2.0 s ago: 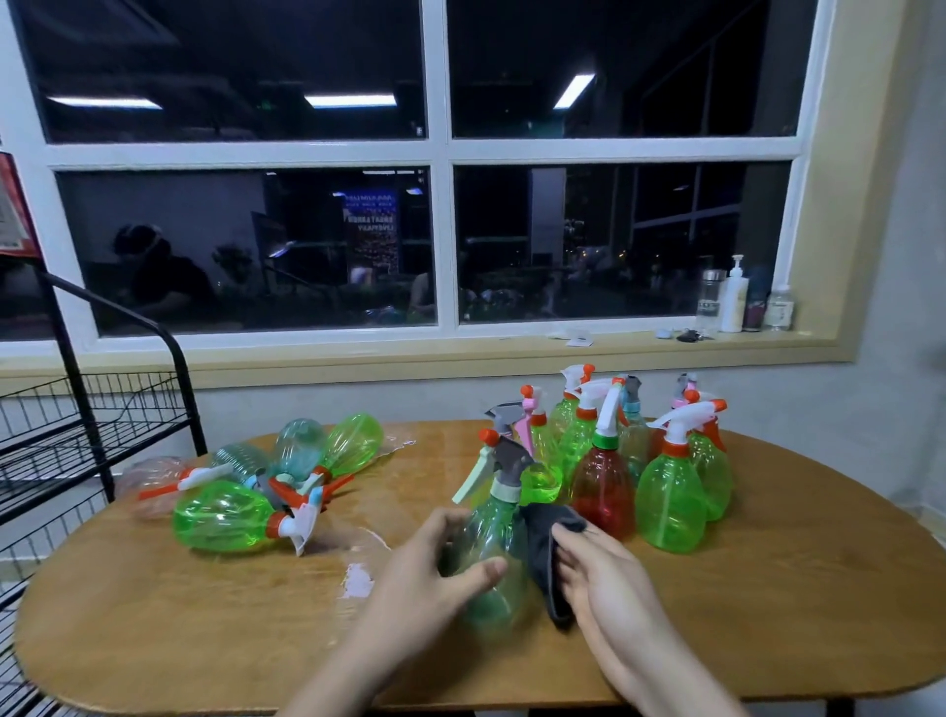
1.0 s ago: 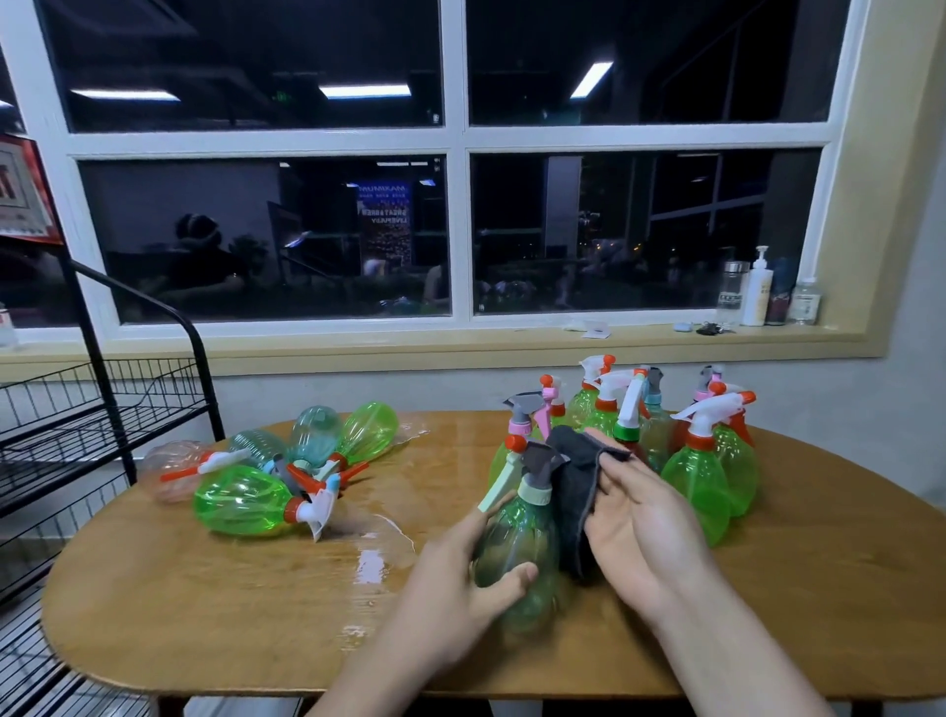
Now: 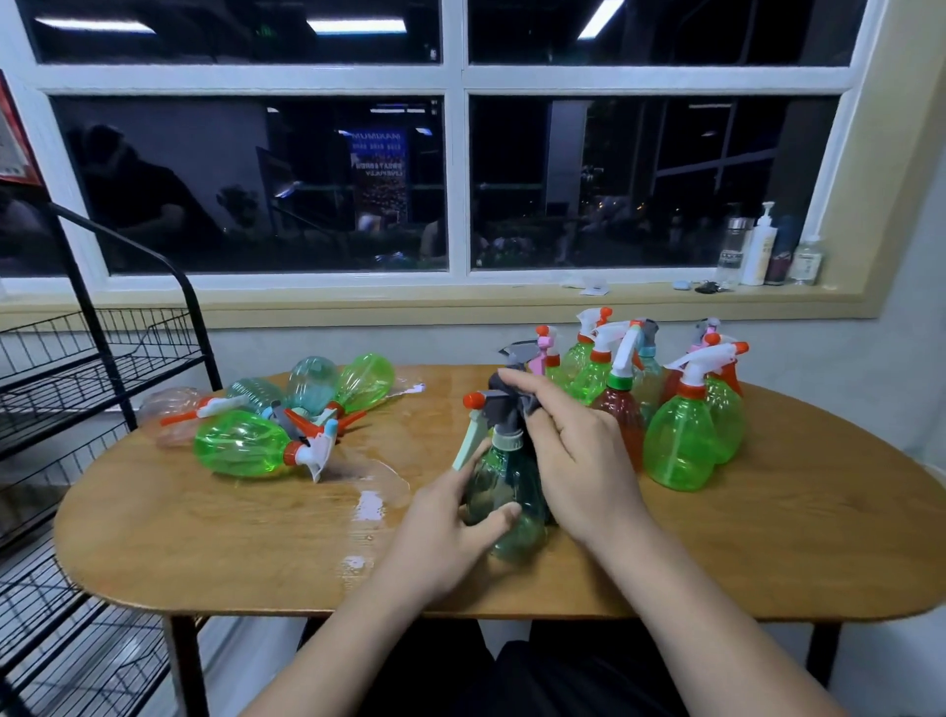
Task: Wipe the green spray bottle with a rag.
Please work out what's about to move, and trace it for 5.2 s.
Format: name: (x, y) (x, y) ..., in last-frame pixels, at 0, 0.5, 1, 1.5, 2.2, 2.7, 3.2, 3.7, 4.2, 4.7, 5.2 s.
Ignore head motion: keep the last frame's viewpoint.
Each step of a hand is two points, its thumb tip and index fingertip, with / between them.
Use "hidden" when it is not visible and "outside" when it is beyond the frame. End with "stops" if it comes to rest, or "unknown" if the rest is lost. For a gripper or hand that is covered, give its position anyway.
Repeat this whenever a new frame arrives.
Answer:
translucent teal spray bottle with grey head: (504, 485) (503, 486) (509, 486) (509, 492) (475, 496) (472, 505) (491, 506) stops
dark grey rag: (514, 414) (507, 404) (561, 449) (564, 461) (556, 465) (531, 496) (524, 489) (537, 491) (528, 490) (549, 504) (526, 496)
left hand: (519, 505)/(507, 437) (518, 510)/(497, 436) (527, 511)/(489, 420) (437, 445)/(502, 389) (501, 415)/(501, 405) (474, 415)/(481, 396) (489, 416)/(498, 399) (489, 418)/(496, 401) (489, 419)/(496, 401) (487, 416)/(497, 400) (491, 411)/(507, 394)
right hand: (541, 406)/(508, 372) (531, 410)/(495, 372) (597, 414)/(567, 383) (604, 443)/(576, 407) (595, 436)/(574, 388) (539, 480)/(544, 418) (521, 462)/(563, 385) (534, 465)/(570, 401) (540, 508)/(554, 438) (559, 486)/(586, 453) (521, 448)/(506, 432)

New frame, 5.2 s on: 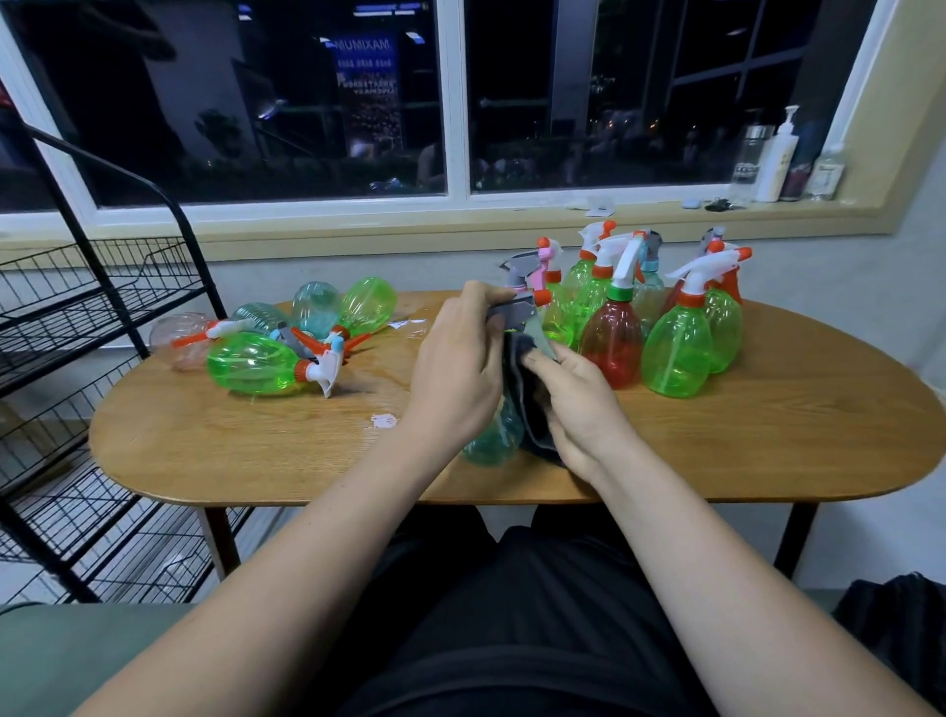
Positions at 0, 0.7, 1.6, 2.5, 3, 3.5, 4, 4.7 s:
dark grey rag: (526, 399) (534, 415) (535, 407) (520, 398) (524, 380) (518, 381) (531, 403) (525, 395)
left hand: (492, 317)/(507, 300) (513, 311)/(496, 303) (542, 302)/(490, 329) (481, 308)/(523, 300) (464, 300)/(497, 282) (457, 286)/(480, 295) (453, 298)/(483, 298) (461, 280)/(489, 294)
right hand: (522, 355)/(507, 341) (524, 397)/(513, 415) (529, 390)/(508, 391) (528, 403)/(499, 384) (525, 371)/(503, 369) (520, 371)/(506, 379) (521, 386)/(502, 392) (513, 373)/(500, 382)

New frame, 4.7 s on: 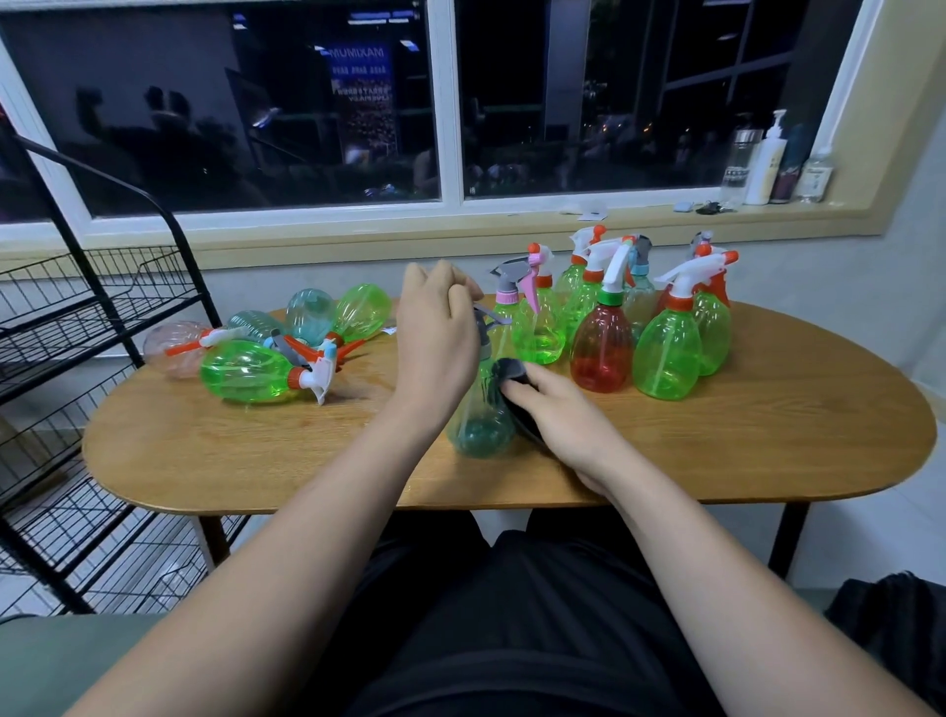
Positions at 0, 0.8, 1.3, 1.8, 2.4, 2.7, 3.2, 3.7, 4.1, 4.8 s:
translucent teal spray bottle with grey head: (482, 399) (475, 406) (476, 406) (480, 404) (474, 405) (469, 405) (469, 396) (469, 389) (463, 384) (494, 326)
dark grey rag: (516, 399) (505, 377) (507, 383) (514, 402) (517, 406) (505, 382) (517, 405) (517, 412) (512, 412) (518, 431)
left hand: (450, 287)/(478, 300) (476, 309)/(481, 274) (477, 296)/(470, 248) (487, 294)/(481, 305) (484, 295)/(483, 319) (505, 282)/(469, 328) (496, 292)/(477, 292) (499, 393)/(434, 311) (498, 412)/(465, 356) (534, 356)/(487, 328)
right hand: (503, 378)/(491, 387) (492, 402)/(485, 387) (488, 412)/(478, 389) (496, 433)/(505, 423) (487, 441)/(498, 428) (480, 425)/(470, 368) (493, 439)/(493, 422) (505, 434)/(500, 421) (506, 432)/(499, 417) (513, 405)/(498, 404)

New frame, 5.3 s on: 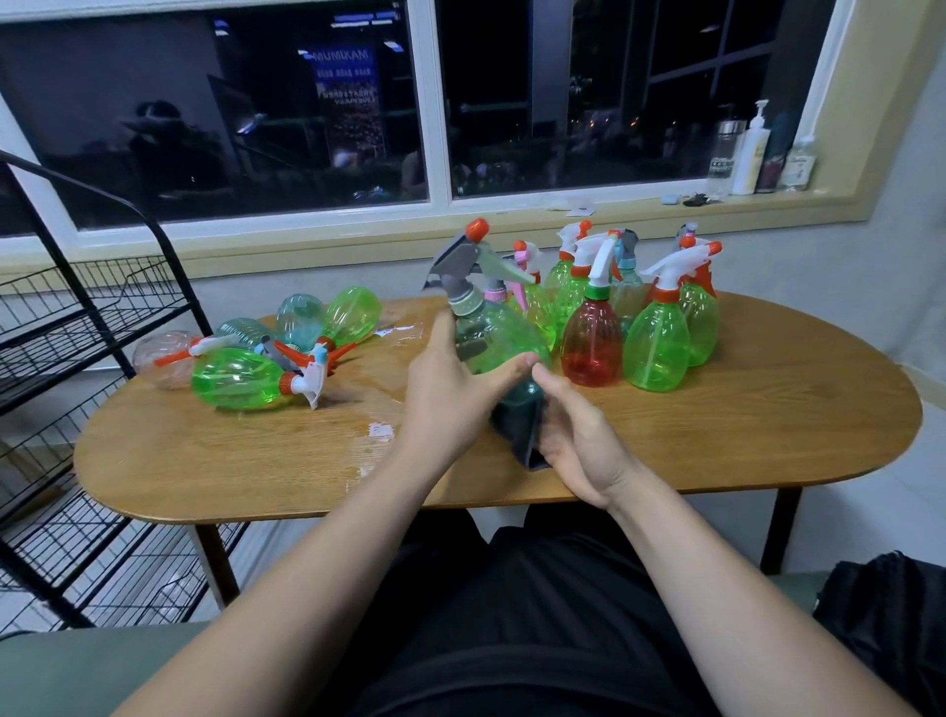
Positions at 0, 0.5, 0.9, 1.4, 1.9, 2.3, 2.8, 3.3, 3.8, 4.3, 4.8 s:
translucent teal spray bottle with grey head: (491, 328) (444, 324) (449, 340) stops
dark grey rag: (520, 423) (510, 416) (502, 426) (502, 426) (499, 427) (498, 429) (497, 429) (498, 429) (501, 426) (510, 423) (497, 386)
green spray bottle with white head and blue nozzle: (248, 380) (248, 380) (248, 380) (248, 380) (248, 380) (240, 375) (247, 381) (257, 385) (369, 421) (384, 409) (398, 413)
left hand: (533, 359)/(482, 325) (482, 342)/(435, 306) (484, 361)/(440, 325) (481, 370)/(429, 314) (353, 367)/(354, 339) (304, 366)/(272, 332) (290, 407)/(276, 333) (314, 405)/(282, 333) (412, 444)/(412, 352) (402, 396)/(377, 364) (401, 396)/(368, 365)
right hand: (531, 364)/(495, 378) (517, 381)/(497, 383) (497, 401)/(485, 401) (496, 408)/(485, 403) (495, 409)/(484, 404) (495, 411)/(483, 404) (495, 413)/(482, 402) (496, 410)/(484, 401) (515, 403)/(493, 393) (529, 391)/(507, 387) (507, 357)/(482, 352)

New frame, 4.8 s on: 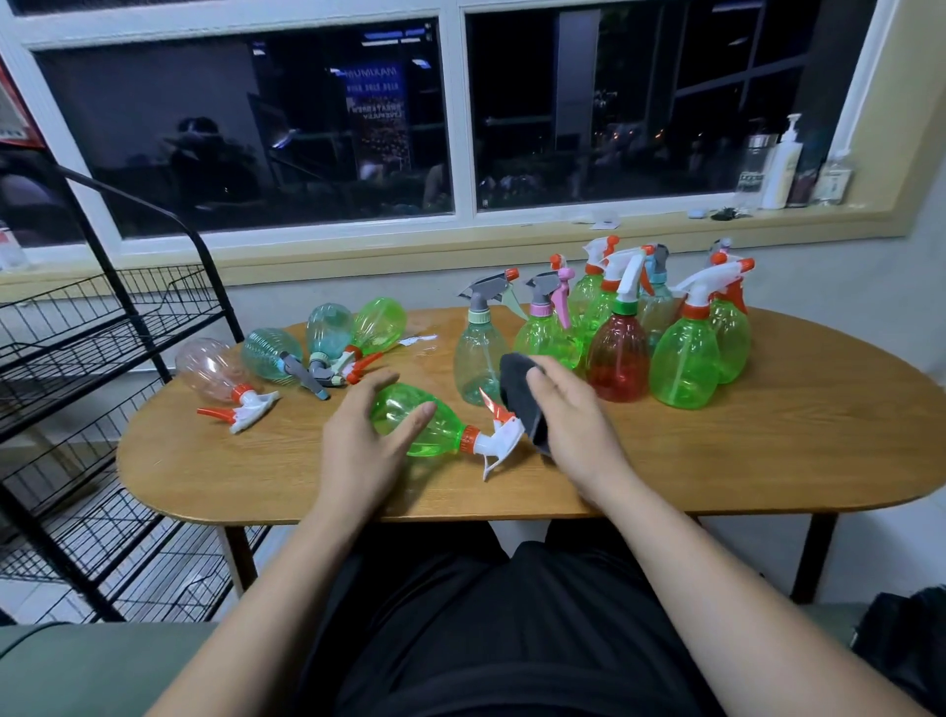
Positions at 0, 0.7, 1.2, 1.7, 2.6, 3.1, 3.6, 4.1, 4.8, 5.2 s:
dark grey rag: (523, 399) (544, 425) (544, 428) (543, 415) (529, 414) (531, 433) (540, 423) (515, 399) (489, 387) (505, 377)
green spray bottle with white head and blue nozzle: (429, 424) (430, 423) (430, 423) (436, 425) (434, 427) (431, 427) (423, 418) (436, 402) (450, 390) (461, 390)
left hand: (428, 406)/(396, 375) (447, 414)/(420, 372) (448, 414)/(420, 376) (447, 414)/(416, 381) (444, 424)/(415, 386) (442, 423)/(410, 386) (436, 411)/(394, 384) (455, 424)/(414, 375) (480, 404)/(427, 399) (484, 403)/(447, 394)
right hand: (534, 370)/(509, 365) (487, 460)/(499, 404) (474, 483)/(482, 416) (493, 428)/(506, 380) (506, 411)/(503, 409) (507, 387)/(525, 357) (478, 402)/(492, 375) (511, 367)/(494, 366) (488, 333)/(477, 328) (524, 316)/(495, 307)

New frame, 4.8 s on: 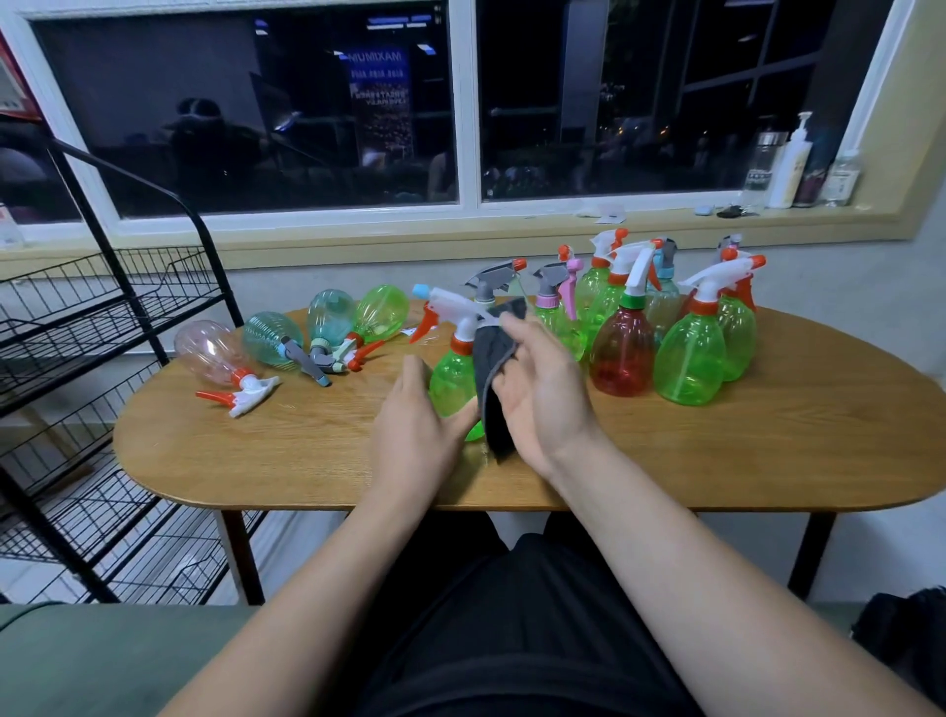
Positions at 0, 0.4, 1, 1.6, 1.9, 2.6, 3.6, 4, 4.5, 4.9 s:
dark grey rag: (495, 377) (511, 367) (512, 358) (522, 368) (518, 367) (527, 398) (531, 391) (531, 391) (527, 380) (538, 419)
green spray bottle with white head and blue nozzle: (458, 378) (468, 379) (477, 383) (490, 384) stops
left hand: (484, 394)/(431, 388) (489, 393)/(450, 384) (486, 366)/(472, 330) (497, 365)/(480, 326) (499, 361)/(480, 326) (497, 363)/(487, 327) (496, 365)/(476, 349) (499, 364)/(479, 348) (487, 360)/(481, 340) (510, 372)/(485, 347)
right hand: (496, 322)/(484, 317) (532, 306)/(503, 296) (492, 294)/(485, 270) (488, 287)/(487, 275) (502, 307)/(477, 301) (496, 288)/(469, 300) (502, 305)/(484, 323) (490, 281)/(473, 325) (515, 298)/(476, 322) (504, 328)/(483, 347)

